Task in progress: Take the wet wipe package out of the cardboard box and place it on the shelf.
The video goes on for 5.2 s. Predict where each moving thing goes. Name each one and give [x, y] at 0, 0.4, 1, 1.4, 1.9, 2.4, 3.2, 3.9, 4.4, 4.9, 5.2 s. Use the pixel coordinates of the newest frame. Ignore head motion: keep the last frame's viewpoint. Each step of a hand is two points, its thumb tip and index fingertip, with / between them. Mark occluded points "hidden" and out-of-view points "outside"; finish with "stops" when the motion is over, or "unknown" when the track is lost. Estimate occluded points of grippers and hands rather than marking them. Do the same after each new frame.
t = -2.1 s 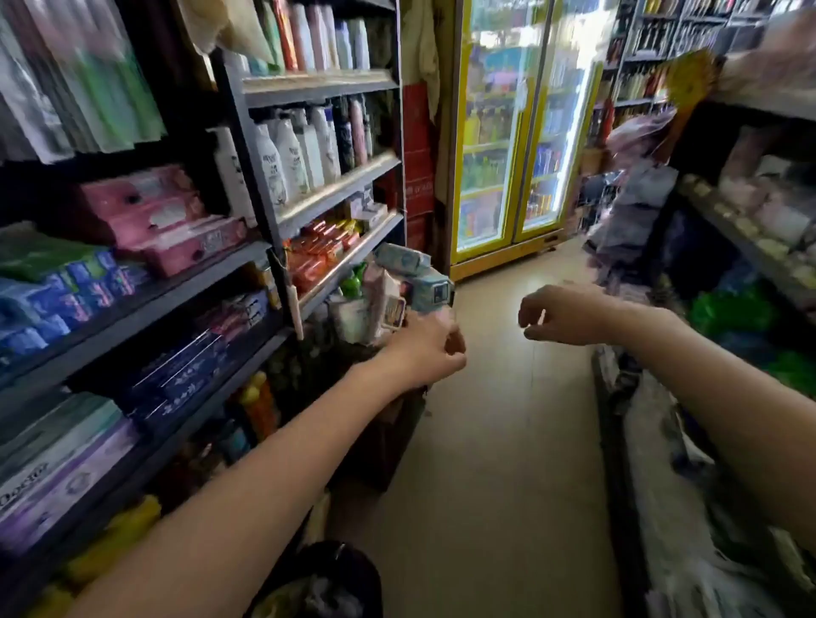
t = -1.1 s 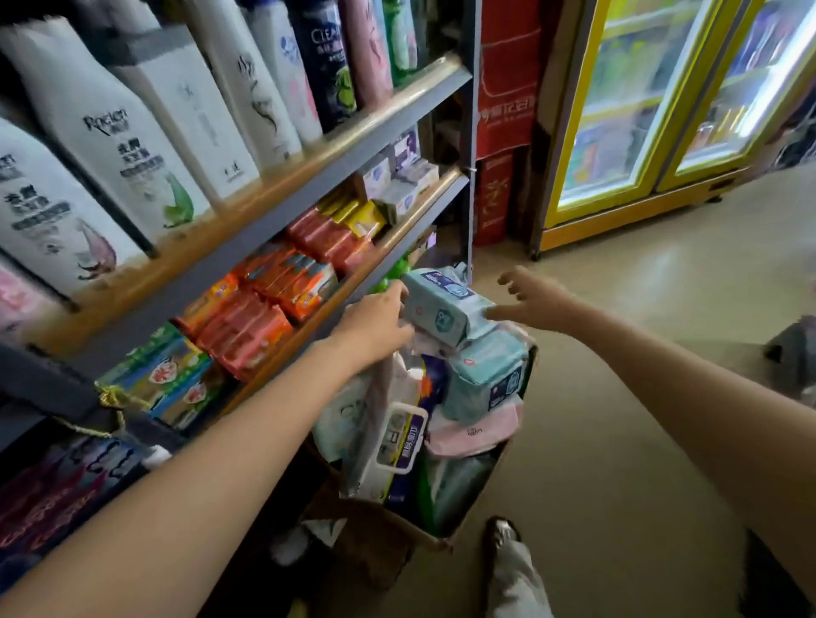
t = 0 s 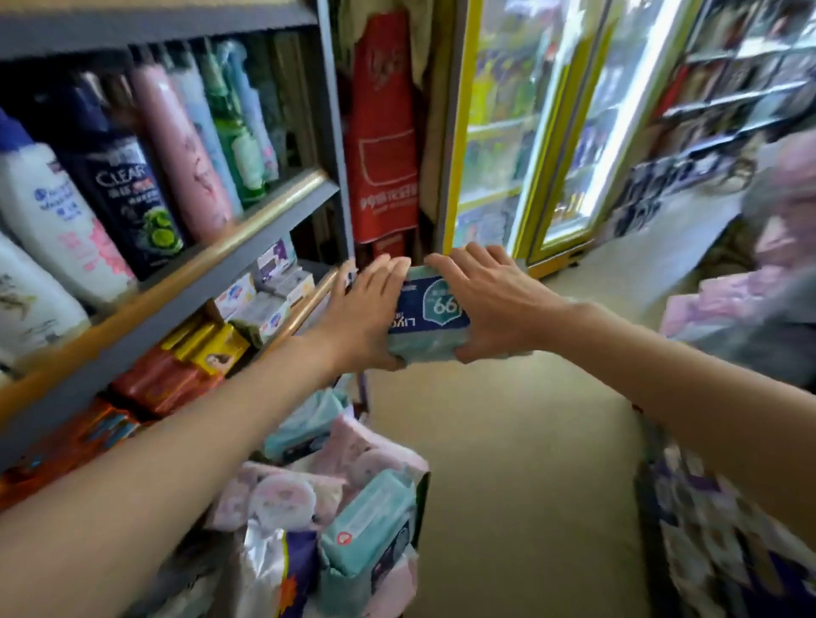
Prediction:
teal wet wipe pack: [431, 315] outside hidden outside outside outside stops
teal wet wipe pack: [367, 535] [367, 535] [367, 535] [367, 535] [367, 535] [367, 535] [367, 535] [367, 535] [407, 522] outside hidden
left hand: [415, 356]/[405, 252] outside unknown
right hand: [441, 349]/[425, 249] outside unknown

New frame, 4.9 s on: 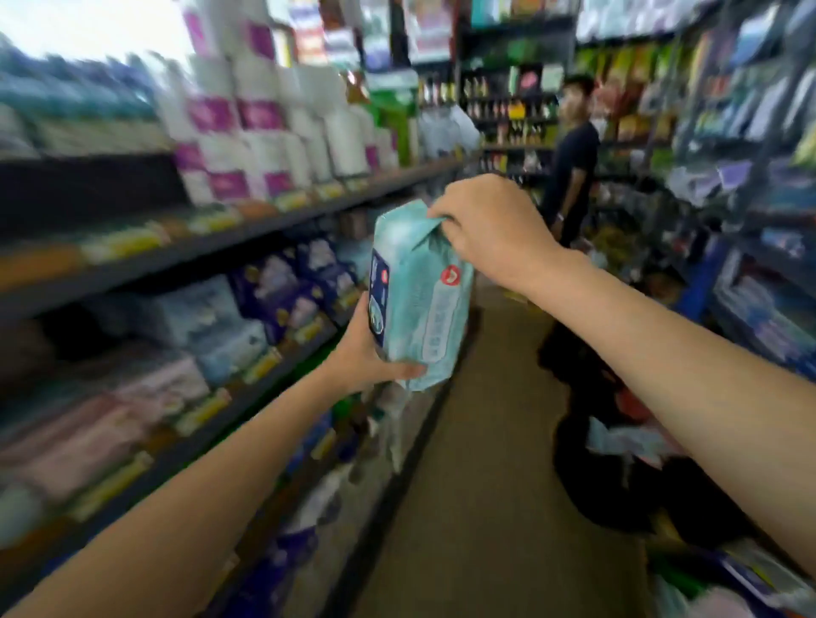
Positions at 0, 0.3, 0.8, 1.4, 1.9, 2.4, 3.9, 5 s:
teal wet wipe pack: [421, 296] [121, 71] outside outside outside stops
silver and purple wipe pack: hidden hidden hidden hidden hidden hidden [797, 584] outside
left hand: [435, 378]/[402, 294] [130, 176]/outside outside outside outside outside outside/[729, 591] outside
right hand: [445, 217]/[424, 214] [253, 101]/[230, 20] outside outside outside outside outside/[811, 576] outside

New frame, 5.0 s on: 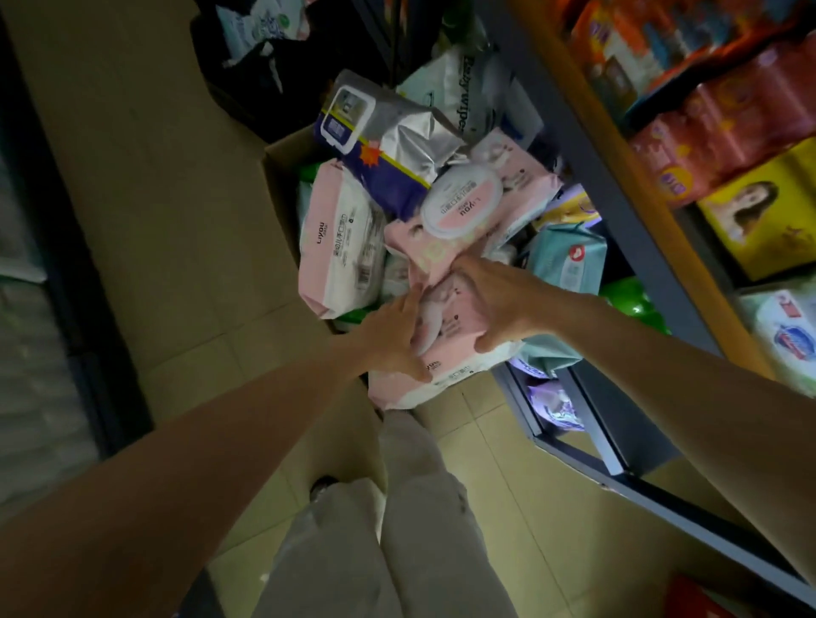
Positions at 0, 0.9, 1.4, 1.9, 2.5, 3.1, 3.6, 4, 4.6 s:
pink wet wipe pack: [444, 338] outside hidden hidden hidden hidden hidden hidden hidden
left hand: [437, 378]/[420, 278] outside unknown

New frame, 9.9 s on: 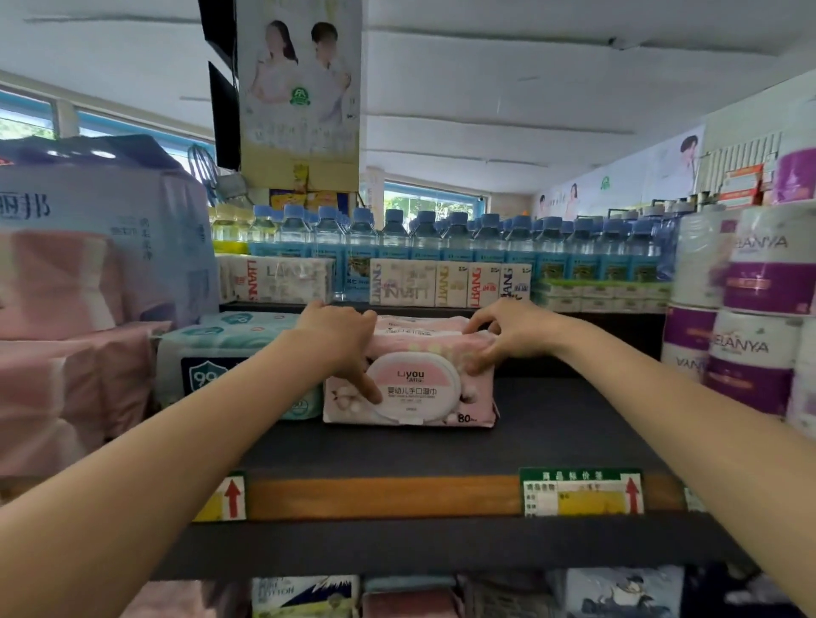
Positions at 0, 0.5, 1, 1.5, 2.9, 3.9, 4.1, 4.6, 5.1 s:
pink wet wipe pack: hidden hidden hidden hidden hidden hidden hidden [501, 84] [382, 195]
left hand: [385, 399]/[363, 331] [695, 501]/[674, 456] unknown
right hand: [459, 370]/[458, 330] [681, 495]/[674, 469] unknown

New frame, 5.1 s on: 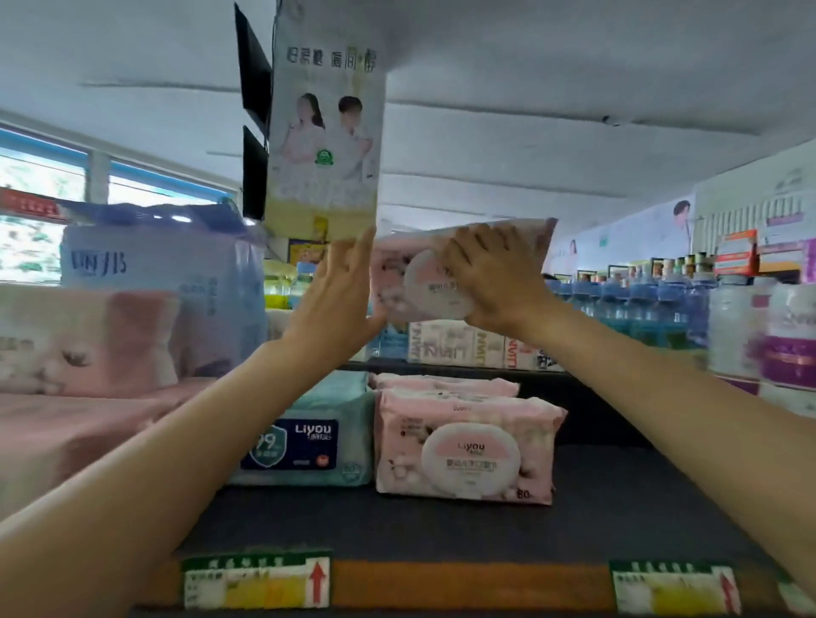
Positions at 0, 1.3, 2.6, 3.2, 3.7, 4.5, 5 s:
pink wet wipe pack: [456, 271] [451, 365] stops
pink wet wipe pack: hidden hidden hidden hidden hidden [654, 334] [572, 253]
left hand: [385, 305]/[372, 225] outside unknown
right hand: [471, 317]/[449, 248] outside unknown

